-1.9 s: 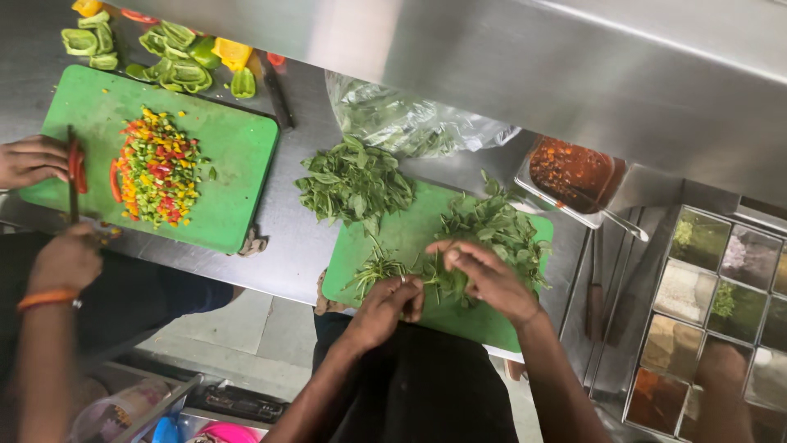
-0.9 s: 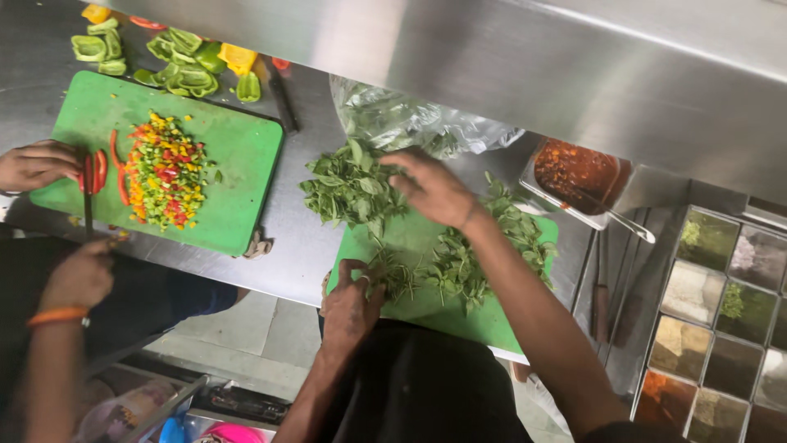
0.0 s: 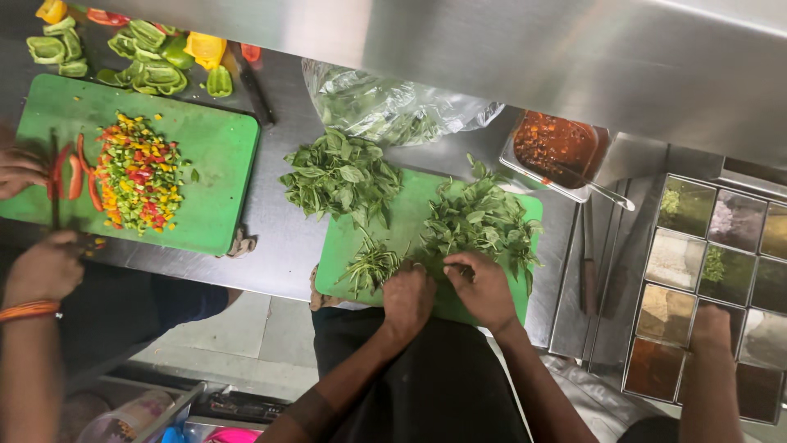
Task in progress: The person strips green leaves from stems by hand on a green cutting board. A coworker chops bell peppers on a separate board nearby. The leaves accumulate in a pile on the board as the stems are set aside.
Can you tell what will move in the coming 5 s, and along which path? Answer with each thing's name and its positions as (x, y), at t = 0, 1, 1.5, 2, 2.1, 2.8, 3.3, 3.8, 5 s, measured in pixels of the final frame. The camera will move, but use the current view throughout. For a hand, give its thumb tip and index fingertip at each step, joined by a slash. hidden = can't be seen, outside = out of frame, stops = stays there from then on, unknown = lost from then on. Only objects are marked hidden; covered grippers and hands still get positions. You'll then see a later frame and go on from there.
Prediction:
left hand: (429, 278)/(421, 279) (418, 286)/(407, 273) (417, 280)/(409, 274) (413, 276)/(412, 278) (403, 274)/(401, 270) (428, 278)/(429, 266) (448, 276)/(453, 266) (427, 284)/(420, 276) (359, 271)/(360, 267)
right hand: (447, 270)/(447, 260) (434, 277)/(434, 266) (429, 293)/(423, 261) (434, 281)/(429, 280) (458, 271)/(451, 270) (484, 251)/(488, 244) (462, 281)/(456, 279) (437, 284)/(423, 248) (340, 181)/(338, 143)

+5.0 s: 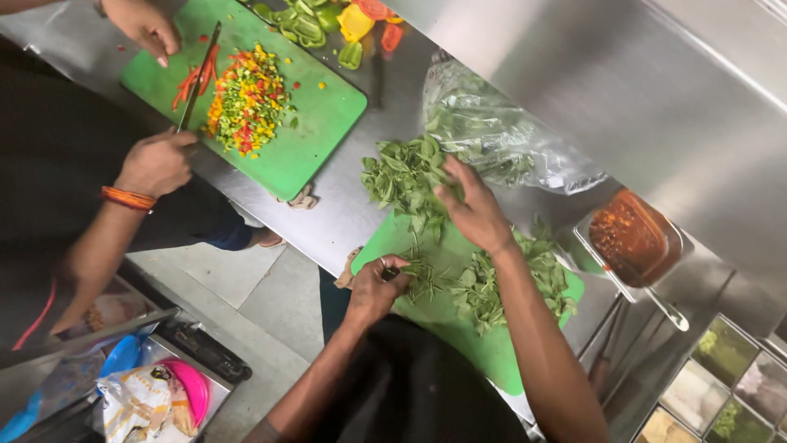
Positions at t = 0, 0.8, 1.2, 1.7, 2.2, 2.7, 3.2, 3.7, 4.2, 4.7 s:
bunch of leafy green stalks: (516, 279) (516, 279) (516, 279) (516, 279) (516, 279) (536, 276) stops
left hand: (410, 275)/(411, 273) (421, 263)/(419, 264) (413, 269)/(412, 270) (421, 268)/(421, 251) (451, 262)/(448, 245) (523, 296)/(524, 285) (498, 265)/(502, 268) (512, 288)/(504, 299) (498, 294)/(491, 293) (477, 281)/(474, 292)
right hand: (438, 188)/(449, 155) (425, 257)/(423, 270) (418, 261)/(415, 271) (518, 251)/(518, 241) (587, 311)/(585, 295) (545, 311)/(549, 294) (549, 309)/(550, 297) (531, 313)/(523, 289) (500, 311)/(505, 286) (501, 287)/(498, 279)

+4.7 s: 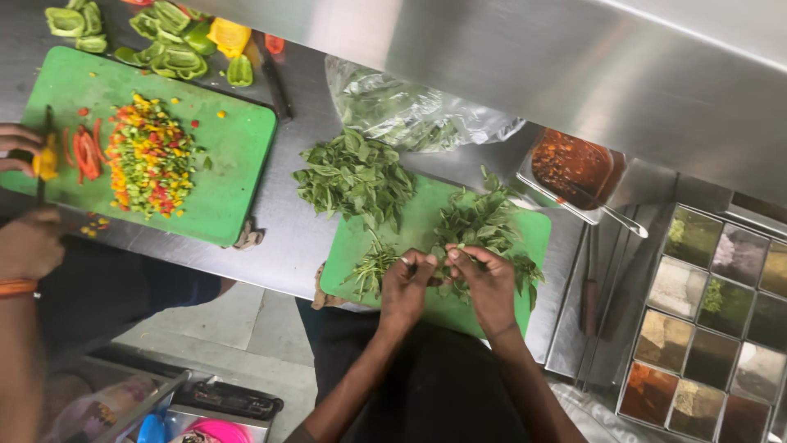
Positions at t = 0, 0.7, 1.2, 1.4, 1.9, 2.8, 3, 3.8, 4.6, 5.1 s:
leafy green sprig: (443, 265) (388, 251) (403, 261) (394, 262) (368, 271) hidden hidden hidden hidden hidden
left hand: (430, 257)/(432, 268) (371, 251)/(380, 248) (395, 257)/(395, 254) (376, 257)/(374, 248) (357, 263)/(358, 264) (400, 264)/(391, 265) (422, 272)/(419, 259) (451, 278)/(446, 267) (412, 285)/(409, 273) (464, 256)/(457, 245)
right hand: (453, 256)/(449, 248) (395, 259)/(392, 240) (409, 262)/(404, 252) (409, 262)/(399, 246) (399, 217)/(392, 197) (460, 269)/(462, 261) (476, 270)/(475, 263) (454, 294)/(458, 264) (460, 283)/(450, 280) (503, 253)/(495, 265)

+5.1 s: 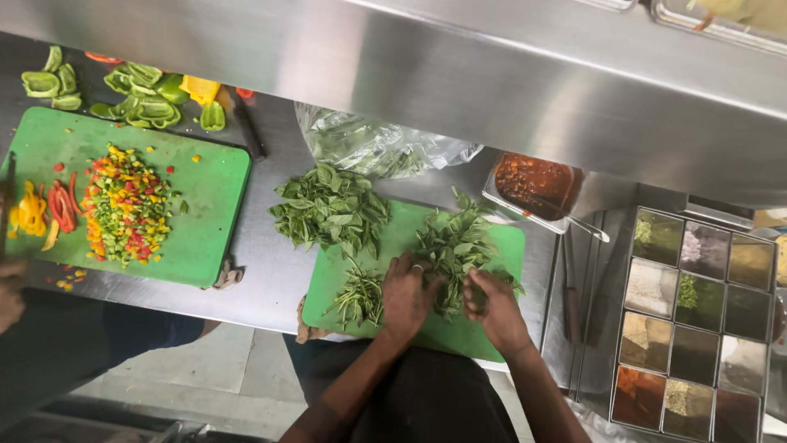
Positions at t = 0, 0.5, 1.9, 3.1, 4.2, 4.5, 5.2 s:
left hand: (438, 279)/(429, 269) (417, 285)/(414, 280) (405, 301)/(402, 292) (381, 308)/(374, 294) (391, 307)/(382, 301) (367, 305)/(362, 301) (374, 306)/(373, 304)
right hand: (475, 273)/(468, 285) (423, 294)/(415, 274) (440, 312)/(440, 305) (526, 299)/(529, 288) (397, 301)/(390, 276) (378, 312)/(374, 294) (388, 310)/(392, 305)

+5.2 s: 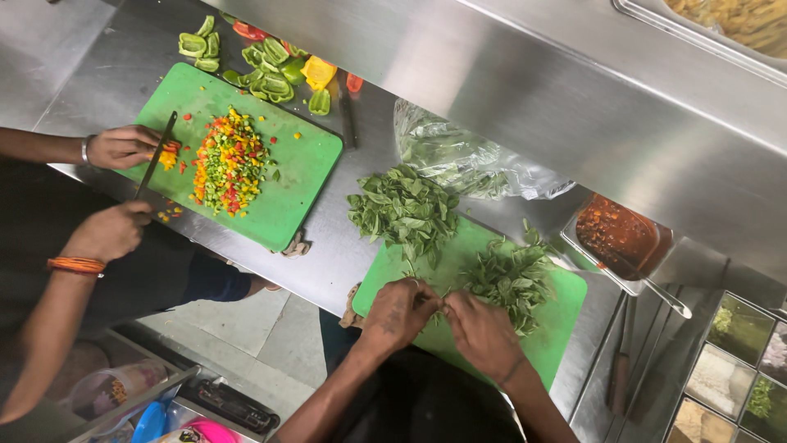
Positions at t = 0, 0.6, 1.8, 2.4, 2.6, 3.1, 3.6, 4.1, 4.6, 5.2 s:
steel pan of red sauce: (619, 240) (619, 240) (619, 240) (619, 240) (619, 240) (620, 221) (620, 215) stops
metal spoon: (664, 295) (664, 295) (664, 295) (664, 295) (664, 295) (682, 249) hidden hidden hidden hidden
left hand: (435, 304)/(433, 302) (402, 297)/(403, 295) (429, 286)/(426, 266) (463, 274)/(456, 277) (442, 284)/(436, 288) (436, 290)/(432, 297) (445, 291)/(436, 292) (438, 300)/(432, 310) (418, 301)/(412, 287) (445, 307)/(445, 291)
right hand: (447, 312)/(452, 308) (417, 296)/(422, 306) (530, 257)/(531, 248) (475, 290)/(483, 272) (523, 265)/(546, 254) (553, 237)/(583, 224) (448, 301)/(453, 286) (454, 303)/(447, 310) (532, 267)/(521, 265) (498, 316)/(504, 304)

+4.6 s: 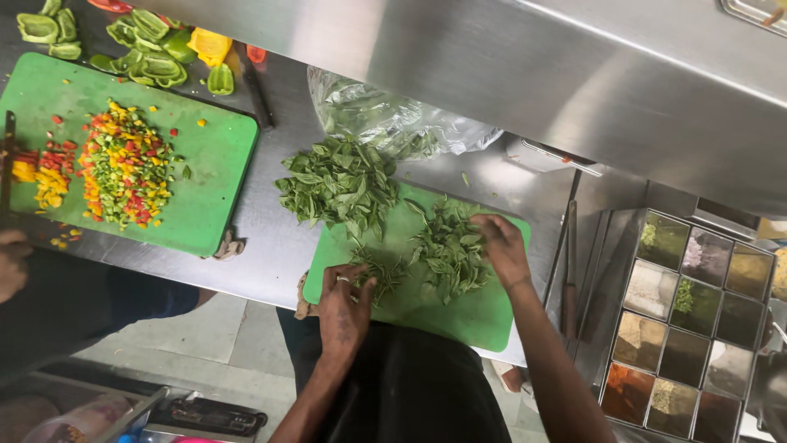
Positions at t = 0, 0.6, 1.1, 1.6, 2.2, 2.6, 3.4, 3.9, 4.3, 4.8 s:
branched leafy green sprig: hidden hidden hidden (469, 271) (454, 266) (446, 266) (433, 275) (422, 295) (414, 270) (411, 262)
left hand: (374, 281)/(365, 268) (402, 281)/(399, 266) (416, 285)/(414, 273) (448, 278)/(446, 252) (444, 276)/(435, 270) (434, 276)/(426, 265) (415, 277)/(409, 271) (408, 289)/(406, 285) (396, 272)/(390, 275) (400, 268)/(397, 272)
right hand: (483, 223)/(472, 222) (457, 278)/(461, 264) (469, 266)/(466, 258) (502, 266)/(492, 266) (472, 273)/(470, 273) (453, 283)/(453, 278) (509, 255)/(494, 259) (431, 301)/(422, 288) (458, 251)/(453, 250) (425, 263)/(411, 259)

